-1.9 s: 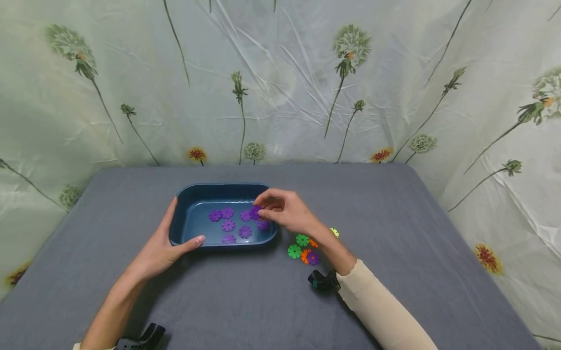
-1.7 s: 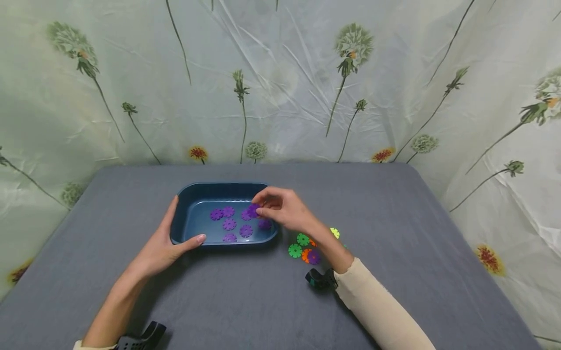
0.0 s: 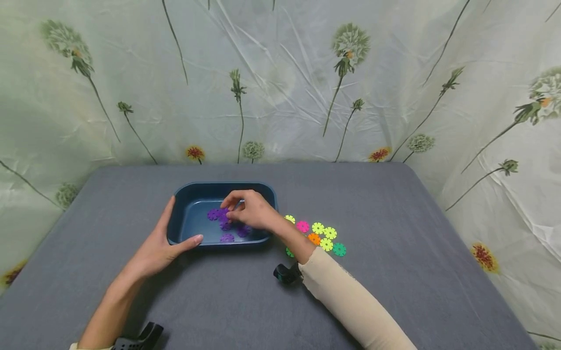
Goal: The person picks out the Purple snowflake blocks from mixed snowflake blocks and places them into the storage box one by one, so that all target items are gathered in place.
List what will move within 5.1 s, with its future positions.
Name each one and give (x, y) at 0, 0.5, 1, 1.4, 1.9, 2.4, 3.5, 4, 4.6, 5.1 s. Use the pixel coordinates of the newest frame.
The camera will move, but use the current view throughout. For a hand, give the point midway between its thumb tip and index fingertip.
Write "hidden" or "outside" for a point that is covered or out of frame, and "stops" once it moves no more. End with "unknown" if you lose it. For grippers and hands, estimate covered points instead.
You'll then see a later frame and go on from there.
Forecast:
purple snowflake block: (224, 216) (218, 220) (215, 227) stops
right hand: (221, 214) (215, 218) (214, 221) (217, 218) (229, 214) (242, 211) (275, 210) (288, 217) (297, 232) (302, 242)

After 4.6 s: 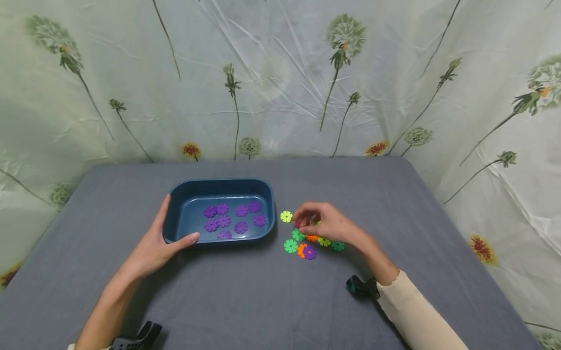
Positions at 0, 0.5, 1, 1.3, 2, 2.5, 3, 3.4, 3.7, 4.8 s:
purple snowflake block: (309, 252) (309, 252) (309, 252) (310, 253) (309, 248) (303, 237) (296, 225) (291, 215) (287, 211) (262, 200)
right hand: (294, 229) (300, 238) (304, 247) (306, 252) (305, 249) (299, 239) (293, 226) (288, 216) (284, 212) (257, 200)

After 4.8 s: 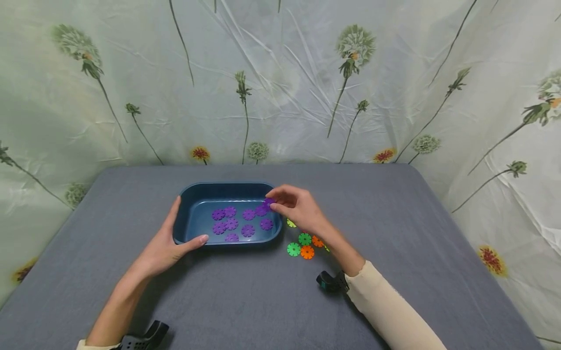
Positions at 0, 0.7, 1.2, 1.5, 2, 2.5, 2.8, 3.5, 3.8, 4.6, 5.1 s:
purple snowflake block: (270, 203) (258, 202) (250, 205) (245, 207) (240, 208) (236, 213) (232, 218) (221, 232) (220, 234) stops
right hand: (266, 204) (255, 202) (246, 205) (241, 207) (236, 208) (233, 213) (227, 217) (216, 230) (215, 233) (224, 225) (237, 215)

